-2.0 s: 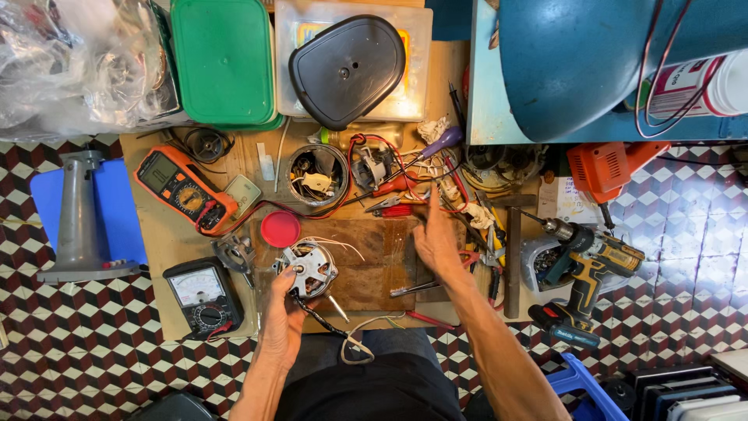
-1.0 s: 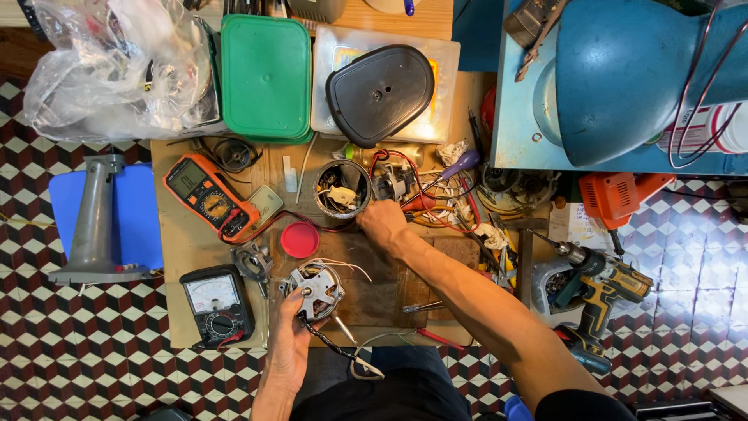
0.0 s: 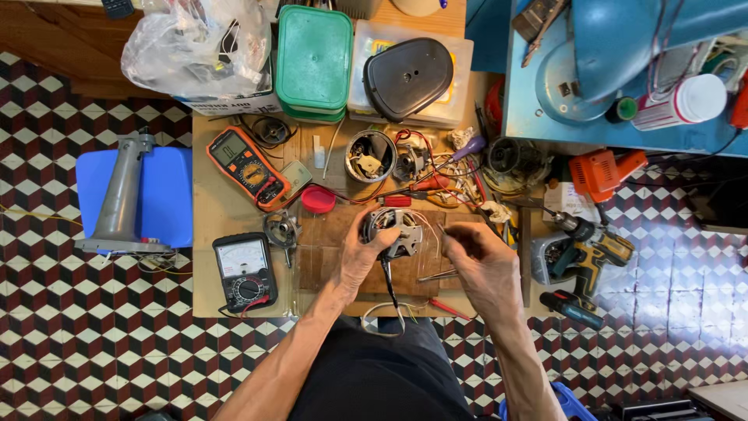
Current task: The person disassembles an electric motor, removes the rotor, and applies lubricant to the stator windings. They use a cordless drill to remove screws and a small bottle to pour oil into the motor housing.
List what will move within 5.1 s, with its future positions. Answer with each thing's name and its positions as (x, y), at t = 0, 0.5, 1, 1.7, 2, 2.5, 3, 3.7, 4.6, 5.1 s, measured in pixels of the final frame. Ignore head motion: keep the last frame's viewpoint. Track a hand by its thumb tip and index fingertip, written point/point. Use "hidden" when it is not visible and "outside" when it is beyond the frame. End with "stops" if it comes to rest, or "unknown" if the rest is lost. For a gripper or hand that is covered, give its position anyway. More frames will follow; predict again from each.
motor stator housing with copper windings and cord: (394, 232) (396, 277) (395, 281) (415, 282) (402, 274) (345, 246) (270, 142) (267, 126) (283, 139) (292, 133)
rotor with shaft and metal end cap: (387, 257) hidden hidden (406, 310) (404, 302) (351, 272) (281, 172) (270, 155) (269, 167) (281, 162)
yellow and black cordless drill: (590, 257) (590, 257) (590, 257) (590, 257) (545, 267) (561, 309) (525, 303) (491, 293) (433, 241) (416, 227)
left hand: (393, 234)/(379, 207) (422, 286)/(397, 242) (418, 291)/(398, 245) (413, 283)/(409, 250) (397, 274)/(394, 244) (337, 246)/(335, 229) (242, 130)/(263, 122) (237, 113)/(263, 113) (274, 125)/(282, 130) (278, 117)/(275, 122)
right hand: (449, 245)/(448, 236) (410, 283)/(412, 271) (406, 285)/(415, 262) (538, 302)/(525, 287) (528, 290)/(543, 293) (526, 328)/(542, 312) (468, 321)/(487, 302) (418, 310)/(445, 292) (356, 240)/(369, 227) (380, 226)/(380, 235)

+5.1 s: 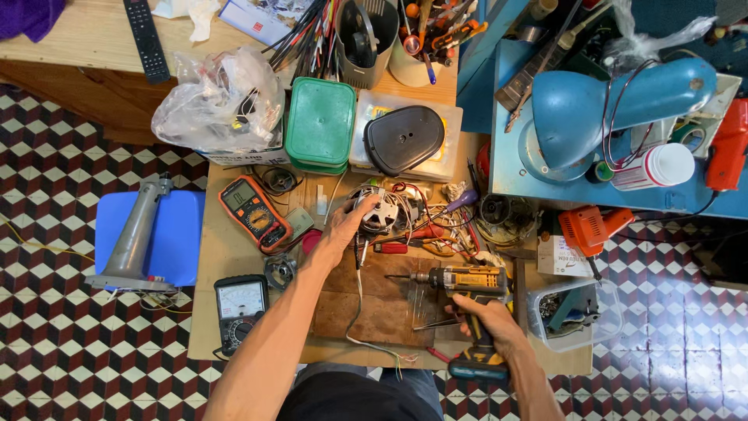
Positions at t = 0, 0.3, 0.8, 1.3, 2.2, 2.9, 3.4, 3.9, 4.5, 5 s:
motor stator housing with copper windings and cord: (378, 213) (379, 207) (384, 202) (394, 207) (416, 260) (388, 287) (407, 302) (418, 315) (422, 312) (425, 315)
rotor with shaft and metal end cap: (367, 239) (369, 232) (380, 226) (392, 229) (400, 232) (363, 270) (385, 286) (394, 300) (396, 298) (397, 294)
yellow and black cordless drill: (476, 295) (490, 282) (493, 272) stops
clear oil bottle with green cap: hidden (402, 179) (402, 179) (410, 173) (458, 267) (414, 271) (417, 258) stops
left hand: (373, 202)/(358, 202) (374, 198)/(372, 200) (381, 197)/(375, 189) (390, 204)/(377, 194) (421, 284)/(402, 234) (395, 305)/(366, 269) (418, 319)/(388, 279) (388, 305)/(364, 273) (407, 329)/(401, 281) (408, 328)/(402, 277)
right hand: (458, 298)/(454, 305) (495, 268)/(504, 265) (446, 183)/(430, 158) (434, 180)/(430, 165) (440, 289)/(444, 261) (405, 272)/(423, 243) (395, 318)/(426, 280) (412, 316)/(422, 290) (414, 320)/(422, 288) (418, 321)/(427, 287)

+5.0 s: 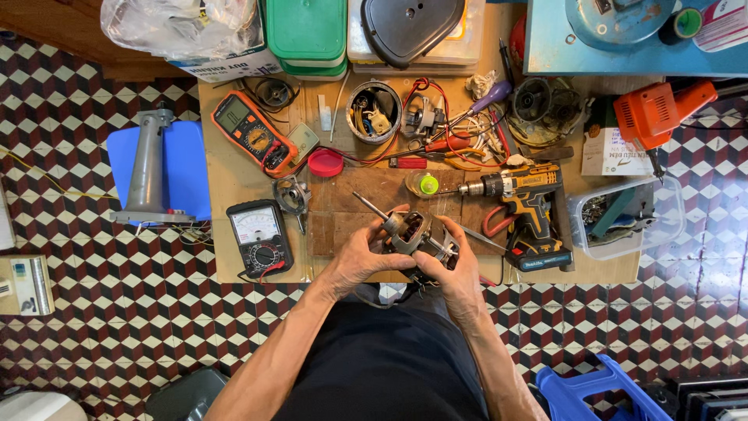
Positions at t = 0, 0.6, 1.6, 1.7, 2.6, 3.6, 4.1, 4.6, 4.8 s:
motor stator housing with copper windings and cord: (432, 250) (428, 250) (424, 242) (425, 243) (425, 245) (433, 249) (466, 256) (485, 243) (483, 232)
rotor with shaft and metal end cap: (400, 228) (392, 223) (402, 222) (401, 224) (382, 221) (376, 221) (358, 207) (357, 206) (355, 211)
left hand: (409, 266)/(407, 209) (394, 238)/(400, 205) (381, 210)/(400, 222) (388, 212)/(404, 224) (358, 187)/(387, 193) (344, 187)/(374, 195) (328, 188)/(348, 202) (333, 189)/(347, 192) (332, 194)/(334, 202)
right hand: (422, 258)/(439, 219) (419, 249)/(439, 220) (420, 240)/(433, 218) (421, 242)/(432, 219) (420, 249)/(437, 216) (428, 253)/(442, 219) (478, 264)/(474, 230) (515, 257)/(493, 244) (506, 242)/(489, 223)

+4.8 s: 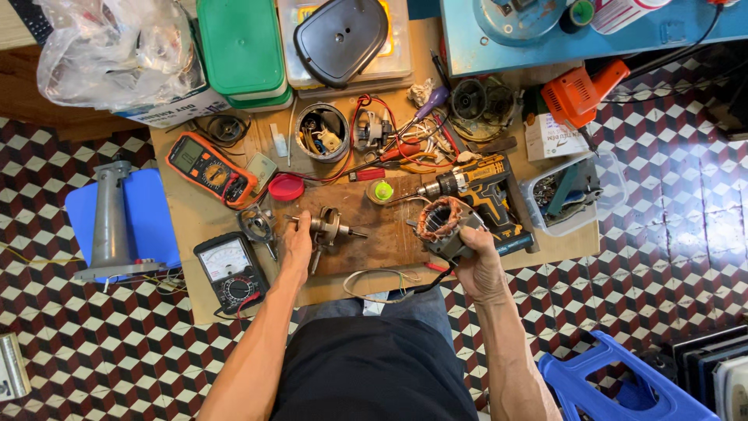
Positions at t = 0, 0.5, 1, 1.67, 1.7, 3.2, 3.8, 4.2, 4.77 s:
motor stator housing with copper windings and cord: (446, 226) (443, 215) (435, 219) (436, 220) (437, 219) (465, 210) (465, 207) (456, 205) (452, 203)
clear oil bottle with green cap: (380, 192) (380, 192) (380, 192) (380, 192) (380, 192) (391, 218) (409, 228) (403, 220) (417, 210)
left hand: (304, 215)/(308, 222) (300, 219)/(312, 218) (403, 258)/(389, 227) (446, 258)/(407, 217) (448, 258)/(407, 216) (403, 233)/(395, 195) (402, 252)/(414, 193) (385, 240)/(393, 197) (397, 233)/(407, 190)
right hand: (468, 232)/(451, 217) (462, 216)/(445, 208) (445, 222)/(441, 190) (473, 193)/(432, 187) (471, 194)/(432, 187) (492, 181)/(451, 179) (489, 177)/(446, 173) (482, 175)/(441, 171) (476, 173)/(436, 163)

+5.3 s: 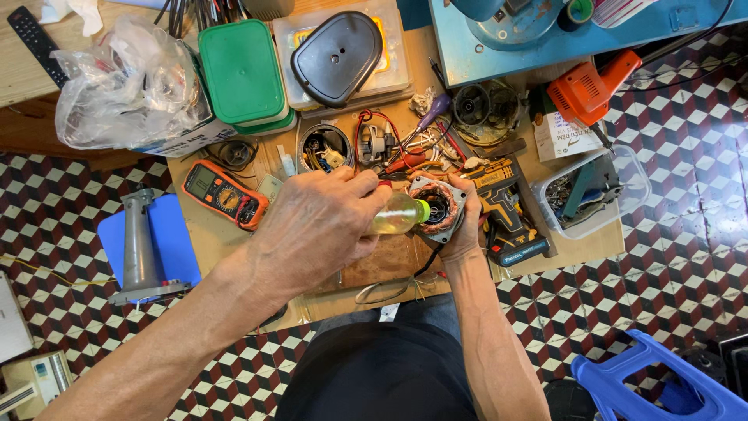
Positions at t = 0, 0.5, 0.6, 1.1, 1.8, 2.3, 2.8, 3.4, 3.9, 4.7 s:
motor stator housing with copper windings and cord: (435, 207) (436, 207) (437, 208) (436, 208) (433, 208) (431, 208) (423, 207) (422, 207) stops
clear oil bottle with green cap: (389, 215) (391, 216) (392, 217) (390, 216) (392, 208) (396, 207) stops
left hand: (369, 242)/(372, 203) (369, 243)/(377, 203) (368, 240)/(377, 205) (364, 240)/(371, 206) (364, 228)/(371, 198) (367, 216)/(372, 198) stops
right hand: (457, 176)/(419, 171) (457, 175)/(420, 170) (459, 175)/(421, 171) (459, 176)/(422, 171) (455, 176)/(417, 171) (450, 175)/(414, 170) (442, 173)/(401, 170) (440, 174)/(399, 172) (437, 172)/(398, 169) (436, 167)/(396, 167)

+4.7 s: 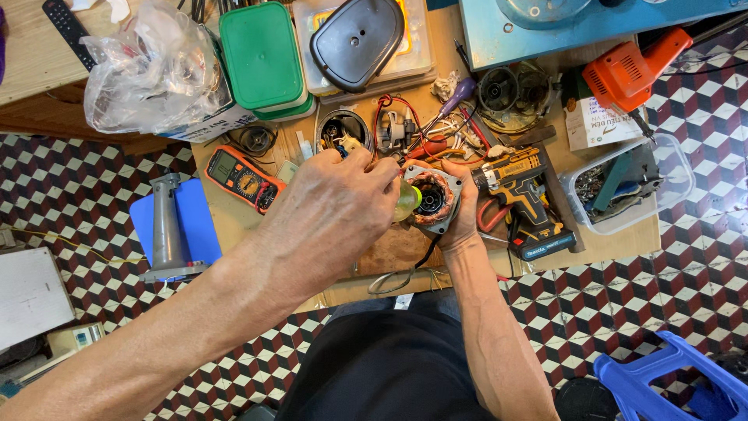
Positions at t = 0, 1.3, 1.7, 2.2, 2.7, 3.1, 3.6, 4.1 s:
motor stator housing with copper windings and cord: (430, 198) (432, 198) (434, 199) (433, 198) (433, 197) (434, 198) (434, 198) (466, 207)
clear oil bottle with green cap: (401, 200) (412, 208) (411, 204) (410, 201) (401, 202) (405, 201) (405, 207) (347, 230)
left hand: (370, 209)/(373, 192) (378, 217)/(379, 205) (375, 216)/(378, 202) (375, 210)/(378, 197) (364, 213)/(367, 196) (372, 211)/(375, 195) (372, 215)/(379, 196) (348, 252)/(336, 204)
right hand: (451, 161)/(409, 159) (452, 163)/(412, 161) (452, 164)/(412, 162) (452, 164)/(412, 160) (454, 161)/(411, 159) (452, 162)/(411, 161) (455, 162)/(415, 160) (491, 171)/(445, 176)

